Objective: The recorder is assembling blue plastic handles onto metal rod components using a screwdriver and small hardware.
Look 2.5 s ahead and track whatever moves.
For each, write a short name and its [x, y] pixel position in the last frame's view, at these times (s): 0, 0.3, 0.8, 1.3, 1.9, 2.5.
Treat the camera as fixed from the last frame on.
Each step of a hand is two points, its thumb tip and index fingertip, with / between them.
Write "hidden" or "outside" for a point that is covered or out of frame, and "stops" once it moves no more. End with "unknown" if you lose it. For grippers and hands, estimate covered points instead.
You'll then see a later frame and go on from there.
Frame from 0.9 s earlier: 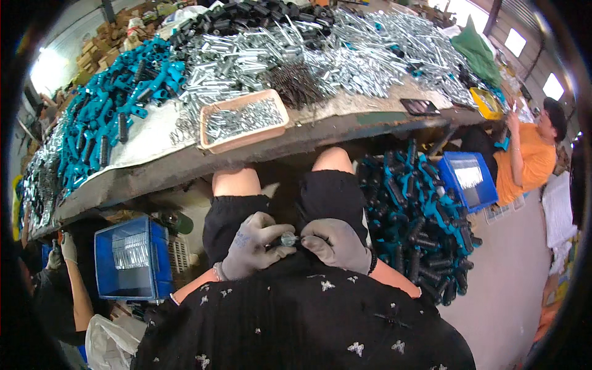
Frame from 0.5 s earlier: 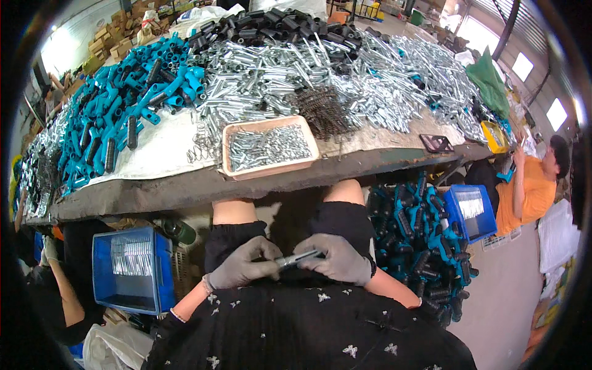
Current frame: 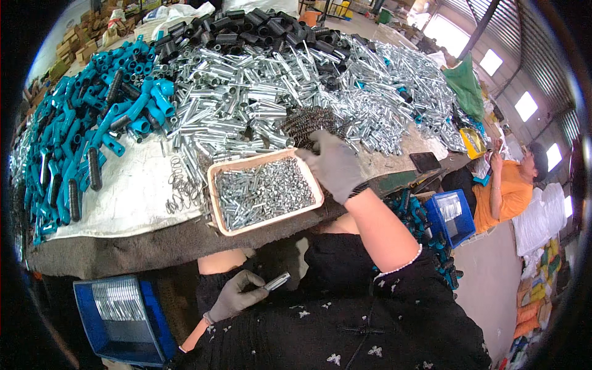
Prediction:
silver metal tube: [275, 283] [274, 278] [275, 294] [278, 292] [277, 292] [290, 292]
dark coil spring: hidden hidden [307, 277] [326, 274] [320, 290] [327, 275]
left hand: [265, 293]/[262, 287] [262, 288]/[262, 281] [263, 301]/[259, 297] [266, 292]/[265, 289] [258, 294]/[258, 292] [277, 291]/[275, 292]
right hand: [306, 148]/[316, 139] [315, 142]/[324, 128] [319, 282]/[316, 274] [344, 276]/[345, 272] [336, 290]/[334, 288] [338, 278]/[324, 267]

